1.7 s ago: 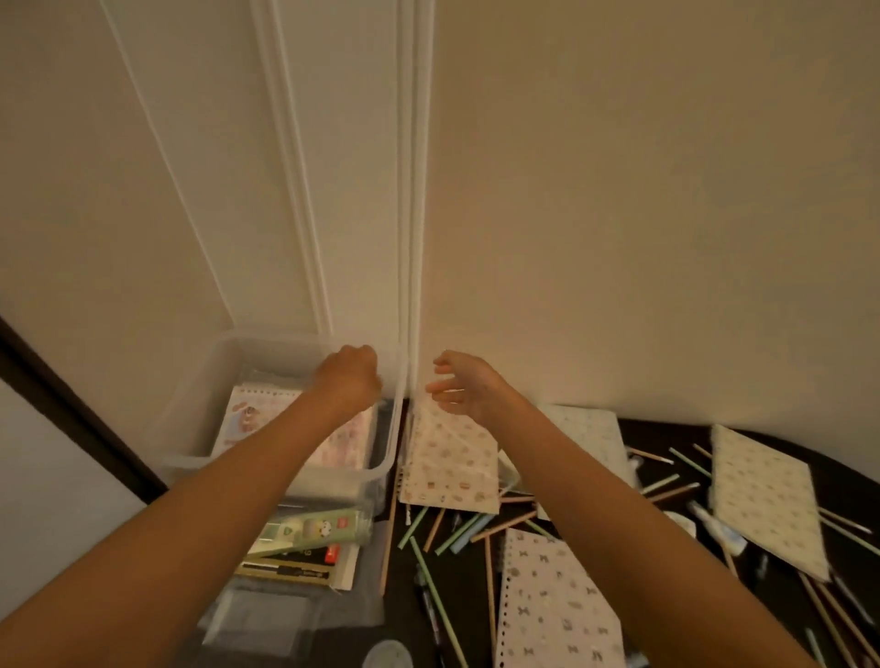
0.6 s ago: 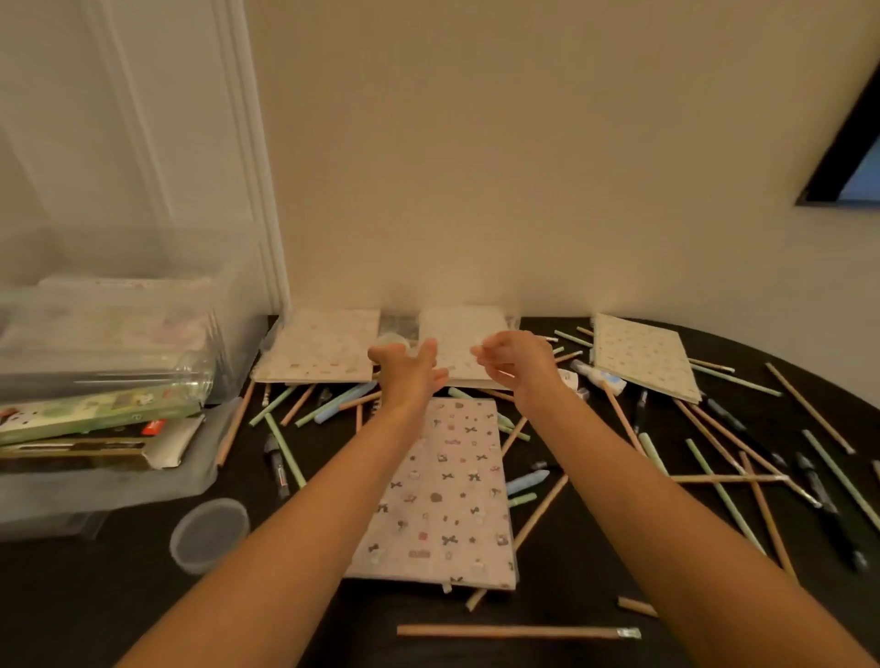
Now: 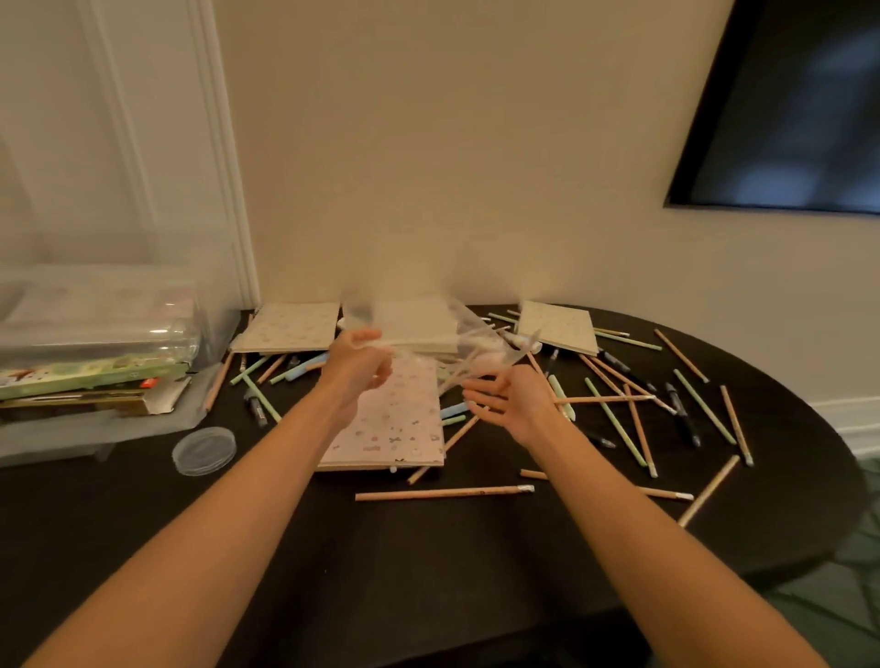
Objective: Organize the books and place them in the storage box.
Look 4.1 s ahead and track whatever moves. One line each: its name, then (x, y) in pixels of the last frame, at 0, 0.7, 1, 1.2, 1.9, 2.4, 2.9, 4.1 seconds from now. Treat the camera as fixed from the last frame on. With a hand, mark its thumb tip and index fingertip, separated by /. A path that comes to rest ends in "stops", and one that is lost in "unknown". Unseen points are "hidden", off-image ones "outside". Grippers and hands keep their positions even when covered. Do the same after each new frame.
pink bow-patterned spiral notebook: (389, 410) (364, 406) (459, 348) (519, 331) (464, 332) (491, 347) (497, 376) (455, 314)
clear plastic bag: (426, 337) (399, 344) (389, 352) (398, 349) (391, 381) (392, 379) (395, 376) (466, 332)
left hand: (384, 367)/(384, 336) (319, 382)/(336, 351) (332, 369)/(345, 345) (354, 380)/(358, 352) (414, 360)/(402, 339) (399, 374)/(390, 354) (391, 381)/(401, 354) (484, 333)/(496, 323)
right hand: (489, 396)/(472, 372) (410, 397)/(410, 388) (498, 351)/(502, 341) (566, 347)/(569, 340) (499, 352)/(506, 329) (550, 356)/(555, 340) (559, 370)/(556, 358) (509, 351)/(497, 335)

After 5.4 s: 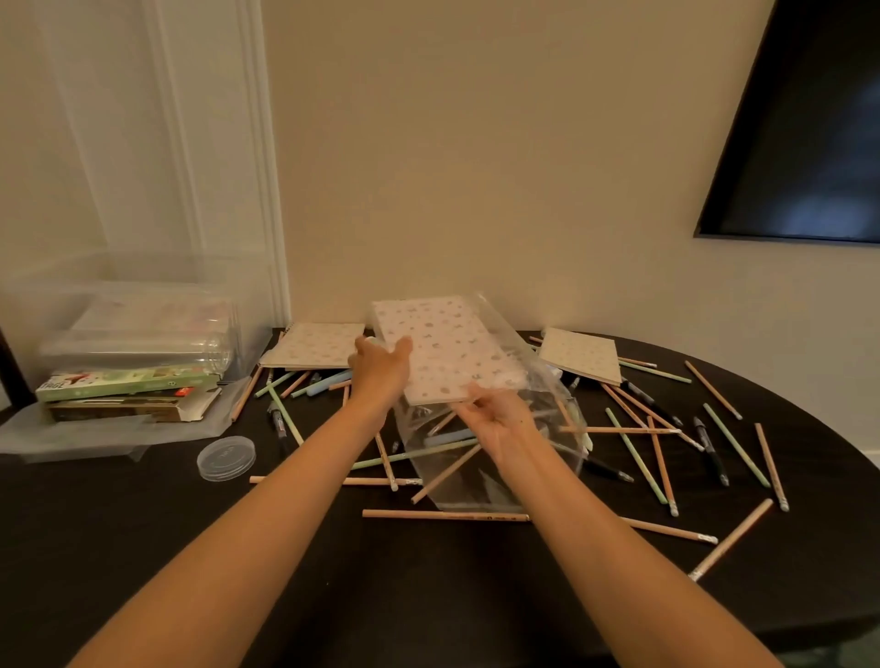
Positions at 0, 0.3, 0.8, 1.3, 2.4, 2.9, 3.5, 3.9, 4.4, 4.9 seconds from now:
pink bow-patterned spiral notebook: (443, 346) (414, 349) (379, 414) (381, 433) stops
white patterned spiral notebook: (431, 359) (431, 359) (431, 359) (431, 359) (438, 321) (464, 289) (474, 407) (524, 428) (566, 499) (542, 447)
clear plastic bag: (474, 399) (453, 413) (413, 448) (424, 471) (424, 471) (424, 471) (424, 471) (424, 471) (403, 451) (428, 433)
left hand: (407, 338)/(376, 337) (418, 408)/(404, 380) (383, 468)/(353, 445) (372, 403)/(355, 390) (398, 331)/(392, 338) (432, 316)/(418, 320) (399, 397)/(373, 370) (386, 370)/(407, 380) (419, 414)/(413, 418) (429, 419)/(422, 421)
right hand: (470, 385)/(474, 365) (437, 409)/(443, 382) (424, 440)/(421, 436) (485, 404)/(482, 421) (469, 338)/(468, 338) (497, 326)/(500, 319) (571, 371)/(552, 364) (587, 411)/(580, 388) (615, 452)/(601, 451) (615, 426)/(620, 405)

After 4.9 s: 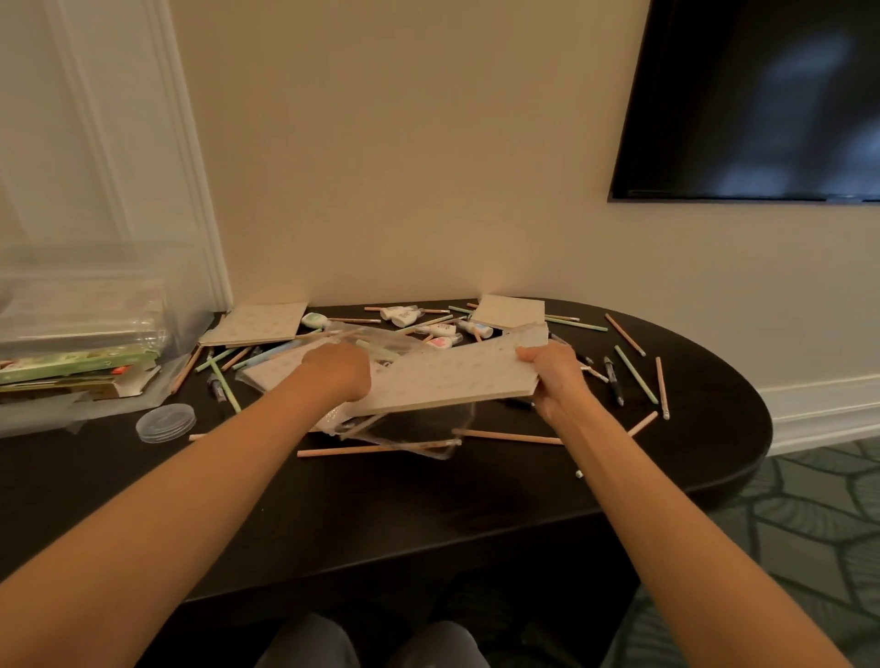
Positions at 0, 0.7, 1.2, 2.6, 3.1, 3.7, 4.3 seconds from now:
white patterned spiral notebook: (447, 375) (364, 378) (326, 354) (332, 352) (322, 355) (337, 365) (337, 365)
clear plastic bag: (364, 388) (368, 388) (347, 384) (368, 388) (371, 397) (378, 408) (378, 408)
left hand: (355, 368)/(351, 372) (377, 349)/(378, 355) (371, 327)/(368, 355) (390, 348)/(394, 334) (393, 327)/(402, 341) (337, 304)/(340, 324) (247, 342)/(252, 323)
right hand: (513, 355)/(522, 341) (411, 402)/(409, 380) (369, 383)/(370, 362) (383, 379)/(376, 357) (371, 380)/(361, 387) (382, 321)/(380, 322) (302, 318)/(303, 321)

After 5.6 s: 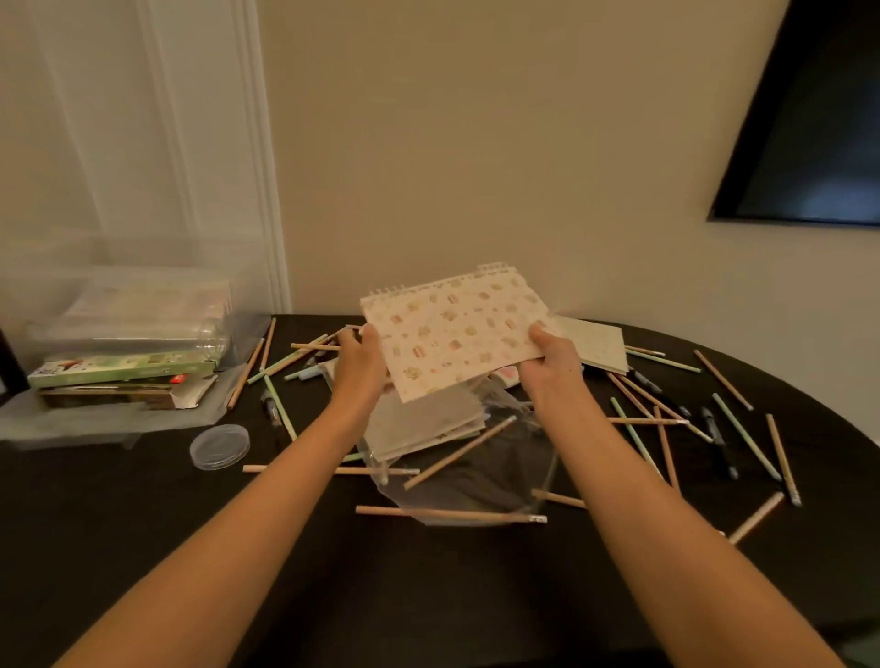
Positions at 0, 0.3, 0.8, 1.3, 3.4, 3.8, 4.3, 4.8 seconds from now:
peach patterned spiral notebook: (458, 331) (490, 349) (556, 425) (521, 433) (374, 377) (378, 380) (372, 376) (372, 376)
clear plastic bag: (447, 443) (447, 443) (434, 419) (429, 415) (414, 418) (421, 420) stops
left hand: (378, 326)/(370, 325) (408, 356)/(402, 332) (433, 457)/(427, 407) (396, 412)/(391, 413) (454, 357)/(459, 384) (454, 384)/(466, 398) (512, 332)/(513, 350) (542, 333)/(534, 337)
right hand: (520, 329)/(519, 322) (584, 358)/(569, 341) (623, 427)/(612, 415) (608, 434)/(616, 415) (421, 403)/(414, 404) (423, 420)/(419, 436) (559, 369)/(552, 368) (632, 356)/(633, 362)

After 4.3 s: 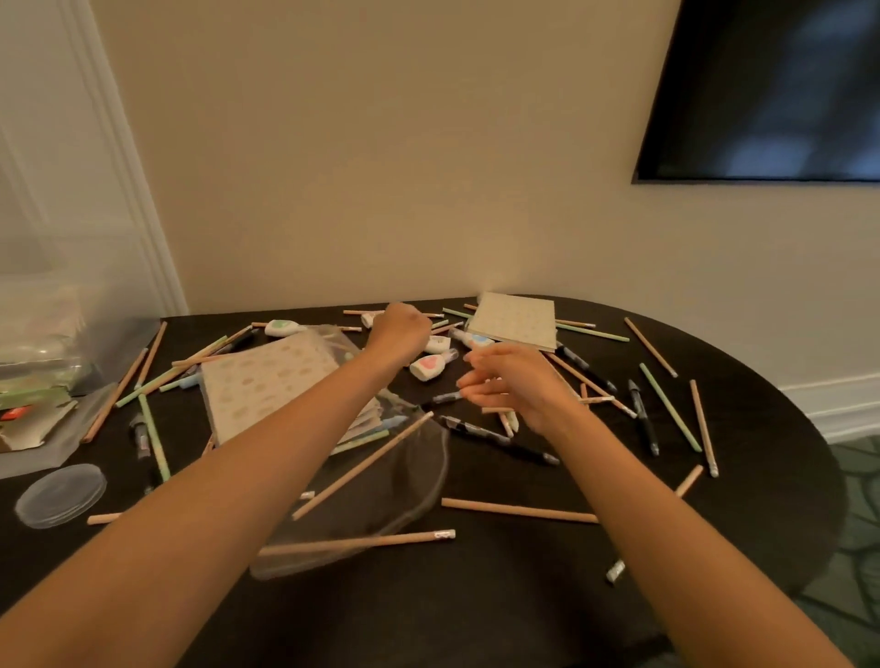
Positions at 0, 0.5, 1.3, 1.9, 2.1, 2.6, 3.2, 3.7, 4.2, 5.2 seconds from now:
pale yellow patterned spiral notebook: (514, 318) (515, 319) (517, 286) (440, 344) (408, 369) (448, 409) (411, 446) (334, 438) (302, 416) (266, 393)
clear plastic bag: (323, 441) (323, 441) (323, 441) (323, 441) (323, 441) (323, 441) (324, 423) (321, 423) (322, 426) (323, 437)
left hand: (417, 321)/(422, 340) (466, 314)/(460, 319) (453, 305)/(460, 302) (383, 366)/(375, 350) (320, 377)/(321, 364) (284, 407)/(290, 370) (260, 430)/(256, 432) (262, 439)/(261, 438) (330, 369)/(335, 360) (335, 376)/(357, 360)
right hand: (467, 358)/(460, 357) (560, 331)/(561, 337) (550, 312)/(545, 297) (460, 369)/(475, 343) (503, 385)/(497, 361) (521, 440)/(523, 410) (497, 452)/(504, 415) (364, 459)/(403, 424) (338, 446)/(358, 403) (328, 402)/(300, 398)

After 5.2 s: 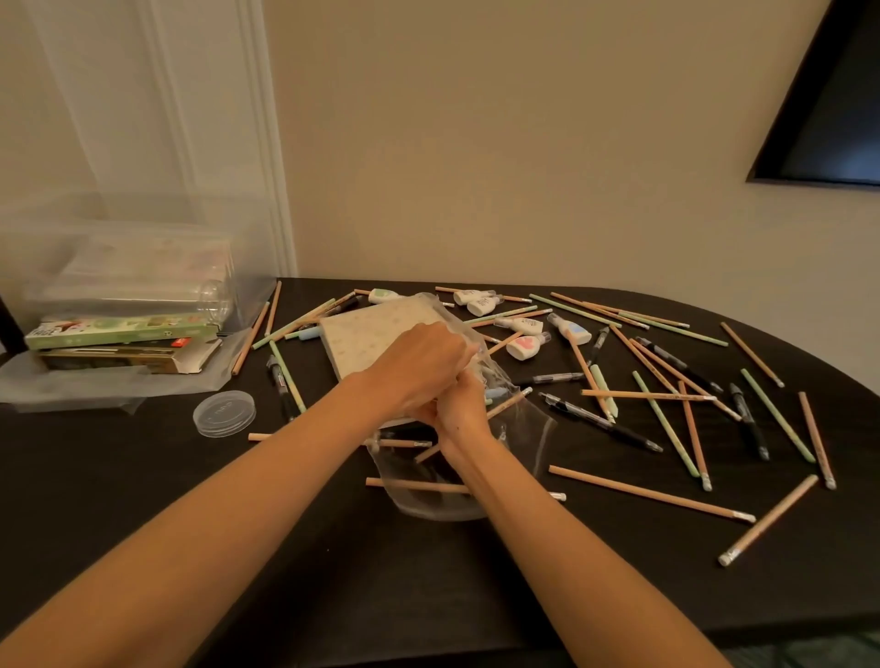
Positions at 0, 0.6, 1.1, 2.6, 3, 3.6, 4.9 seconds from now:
pale yellow patterned spiral notebook: (392, 351) (406, 356) (406, 356) (400, 347) (403, 325) (410, 302) (317, 130)
clear plastic bag: (429, 399) (429, 399) (432, 398) (410, 356) (410, 340) (417, 314) (340, 163)
left hand: (457, 342)/(474, 330) (448, 382)/(449, 400) (359, 429)/(398, 424) (343, 370)/(333, 386) (357, 344)/(358, 354) (366, 314)/(373, 308) (300, 158)/(313, 201)
right hand: (445, 367)/(420, 359) (467, 403)/(463, 408) (550, 406)/(486, 374) (492, 338)/(497, 346) (494, 346)/(507, 343) (505, 333)/(505, 325) (377, 127)/(391, 140)

